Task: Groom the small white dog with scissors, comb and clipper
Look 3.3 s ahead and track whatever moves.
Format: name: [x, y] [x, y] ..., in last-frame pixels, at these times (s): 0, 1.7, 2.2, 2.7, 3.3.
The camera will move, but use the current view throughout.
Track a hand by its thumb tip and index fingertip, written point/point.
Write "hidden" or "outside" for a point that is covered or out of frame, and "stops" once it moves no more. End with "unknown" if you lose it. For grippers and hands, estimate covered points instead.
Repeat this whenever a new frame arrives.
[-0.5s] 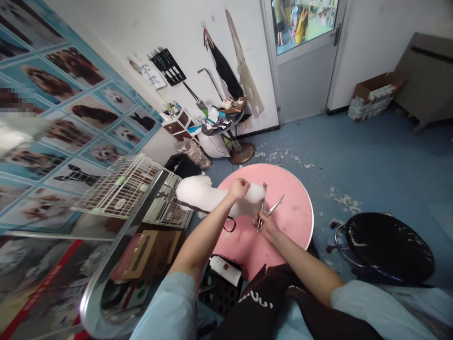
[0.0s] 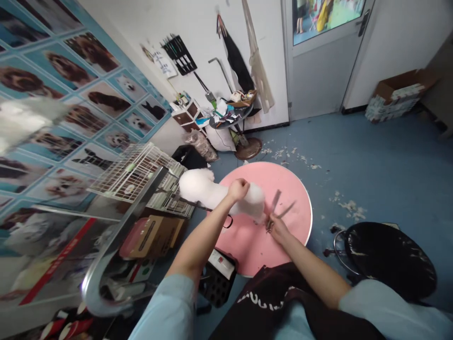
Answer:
metal grooming scissors: [281, 215] [245, 217] [245, 219] [241, 219] [231, 221]
small white dog: [221, 196] [222, 193] [221, 193] [225, 191] [234, 188]
right hand: [267, 210]/[269, 218] [233, 223]/[238, 218] [235, 230]/[240, 226] [231, 225]/[236, 221] [222, 219]/[226, 218]

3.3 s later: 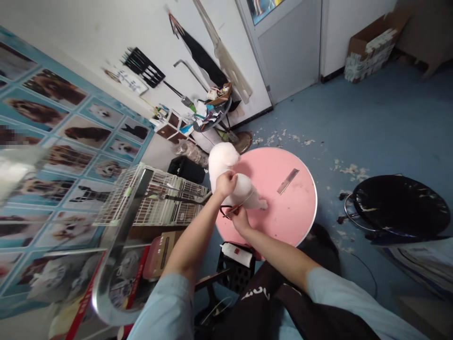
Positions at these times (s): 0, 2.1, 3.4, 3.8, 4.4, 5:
metal grooming scissors: [235, 210] hidden hidden [205, 168] [205, 177] [205, 191]
metal grooming comb: [287, 180] hidden [196, 167] [190, 171] [204, 176] [218, 180]
small white dog: [231, 179] [225, 168] hidden [220, 171] [235, 180] [256, 191]
round pink grooming table with metal arm: [266, 201] [263, 183] [242, 178] stops
left hand: [235, 175]/[236, 178] [218, 247]/[214, 254] unknown

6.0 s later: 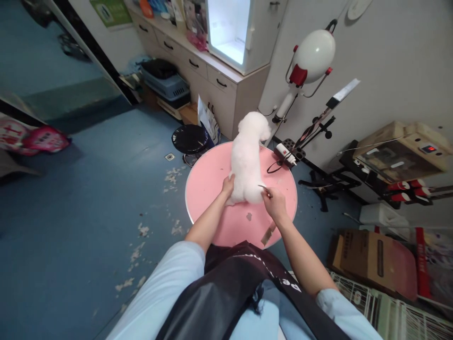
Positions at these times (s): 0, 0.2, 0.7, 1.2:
metal grooming scissors: [265, 190] [263, 190] [255, 201] [282, 207]
right hand: [264, 192]/[262, 190] [263, 195]/[262, 197] [264, 203]/[262, 203] [271, 210]/[271, 216]

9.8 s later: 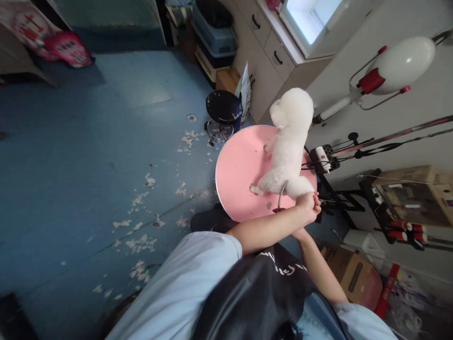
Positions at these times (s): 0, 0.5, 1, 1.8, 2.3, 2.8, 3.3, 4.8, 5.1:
metal grooming scissors: hidden hidden [302, 212] [298, 201] [296, 198] [304, 194] [308, 188] [284, 199] [276, 202]
small white dog: hidden hidden [294, 147] [306, 149] [305, 150] [305, 147] [304, 149] [307, 151] [307, 154]

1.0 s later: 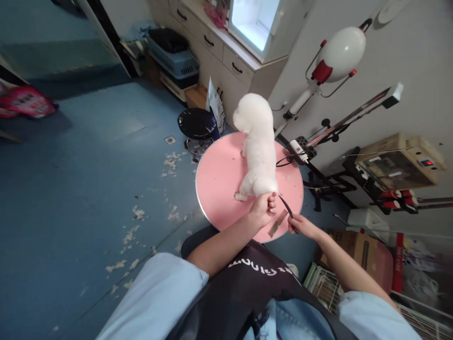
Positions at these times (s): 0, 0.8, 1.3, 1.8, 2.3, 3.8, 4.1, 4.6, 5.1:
metal grooming scissors: [287, 209] [279, 199] [277, 197] [283, 191] [285, 184] [265, 200] [259, 205] [253, 206] [258, 210]
small white dog: [259, 149] [272, 148] [272, 149] [272, 146] [271, 148] [274, 149] [275, 152] stops
left hand: [274, 196]/[273, 194] [266, 193]/[270, 192] [264, 194]/[268, 194] [264, 196]/[269, 197] [267, 195]/[268, 198] [259, 192]/[259, 191] [259, 192]/[261, 190] [257, 189]/[261, 187] [251, 189]/[257, 187]
right hand: [286, 219]/[291, 228] [283, 216]/[276, 208] [284, 214]/[276, 207] [296, 204]/[285, 201] [299, 193]/[289, 191] [266, 216]/[264, 208] [254, 219]/[250, 213] [247, 222]/[245, 214] [253, 225]/[251, 215]

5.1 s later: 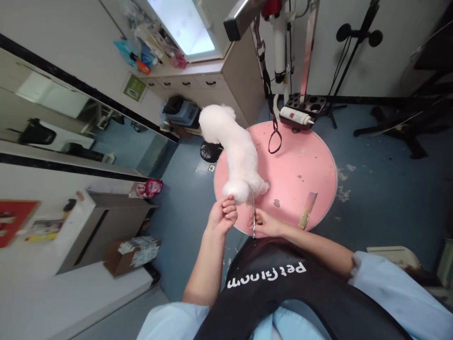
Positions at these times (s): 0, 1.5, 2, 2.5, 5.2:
metal grooming scissors: [254, 212] [240, 213] [238, 193] [254, 204] [228, 209]
small white dog: [239, 151] [241, 162] [235, 160] [230, 159] [232, 161]
left hand: [231, 198]/[228, 198] [238, 199]/[236, 198] [237, 200]/[236, 201] [239, 180]/[232, 185] [229, 184]/[222, 189]
right hand: [248, 231]/[251, 219] [232, 214]/[235, 214] [245, 194]/[242, 196] [235, 206]/[243, 200] [215, 214]/[222, 209]

